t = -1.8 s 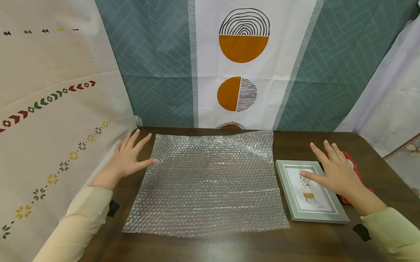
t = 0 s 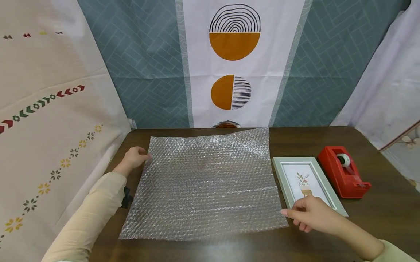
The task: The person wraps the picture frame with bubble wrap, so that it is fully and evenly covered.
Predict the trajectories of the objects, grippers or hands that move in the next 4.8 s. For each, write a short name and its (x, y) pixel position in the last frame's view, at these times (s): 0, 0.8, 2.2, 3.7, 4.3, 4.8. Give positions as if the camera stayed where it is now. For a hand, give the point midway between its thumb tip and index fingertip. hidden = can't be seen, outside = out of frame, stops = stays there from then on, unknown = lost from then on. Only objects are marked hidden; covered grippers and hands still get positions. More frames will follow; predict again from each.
left hand: (146, 154) (146, 158) (140, 155) (129, 171) (131, 184) (130, 191)
right hand: (286, 218) (280, 223) (283, 206) (280, 168) (283, 159) (282, 156)

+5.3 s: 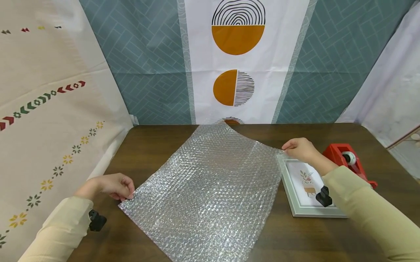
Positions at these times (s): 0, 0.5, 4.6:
left hand: (129, 198) (141, 164) unknown

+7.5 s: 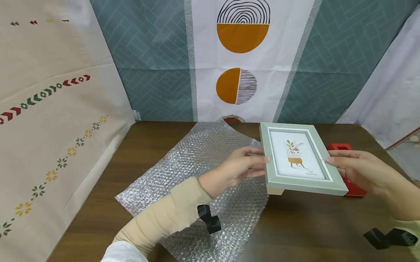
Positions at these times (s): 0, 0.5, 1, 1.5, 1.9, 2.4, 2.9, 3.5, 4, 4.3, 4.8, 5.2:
pale green picture frame: (299, 156) (270, 152) (240, 152) (217, 155) (210, 158) (210, 164) (212, 166) (223, 167) (227, 168) stops
left hand: (265, 157) (238, 152) (210, 154) (188, 156) (183, 161) (185, 167) (187, 168) (198, 171) (203, 172) (205, 173) stops

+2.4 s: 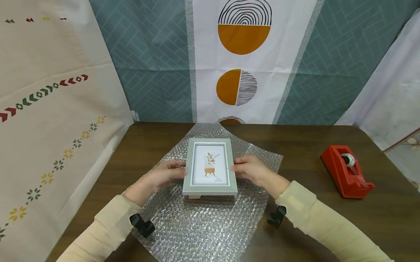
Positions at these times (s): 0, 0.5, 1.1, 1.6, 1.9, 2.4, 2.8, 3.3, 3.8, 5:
clear bubble wrap sheet: (209, 200) (209, 200) (209, 200) (209, 200) (209, 200) (209, 200) (209, 200) (209, 200) (209, 200) (229, 209)
pale green picture frame: (210, 166) (212, 168) (223, 169) (228, 170) stops
left hand: (185, 169) (187, 170) (198, 173) (203, 174) (205, 175) (204, 177) (204, 178) (203, 174) (207, 183) (207, 186)
right hand: (229, 166) (231, 168) (241, 168) (246, 171) (246, 171) (247, 172) (246, 172) (249, 175) (255, 214) (260, 246)

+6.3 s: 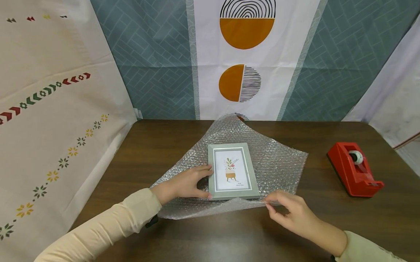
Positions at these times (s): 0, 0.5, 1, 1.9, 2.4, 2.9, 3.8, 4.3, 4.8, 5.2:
clear bubble wrap sheet: (229, 202) (229, 189) (229, 179) (229, 174) stops
left hand: (210, 184) (210, 176) (203, 165) (196, 153) (197, 145) (217, 178) (220, 189) (219, 187) (221, 190) (221, 189)
right hand: (264, 206) (259, 195) (256, 178) (251, 170) (251, 170) (250, 169) (250, 170) (251, 171) (249, 171) (255, 170)

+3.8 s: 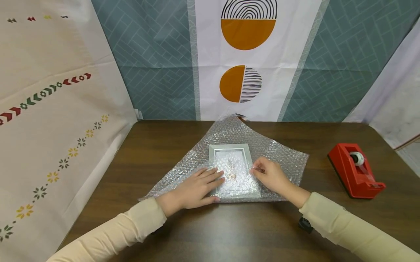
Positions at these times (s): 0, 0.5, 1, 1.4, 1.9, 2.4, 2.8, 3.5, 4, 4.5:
right hand: (251, 171) (252, 172) (250, 172) (256, 171) (275, 168) (279, 149) (269, 135) (250, 118) (243, 121) (241, 124)

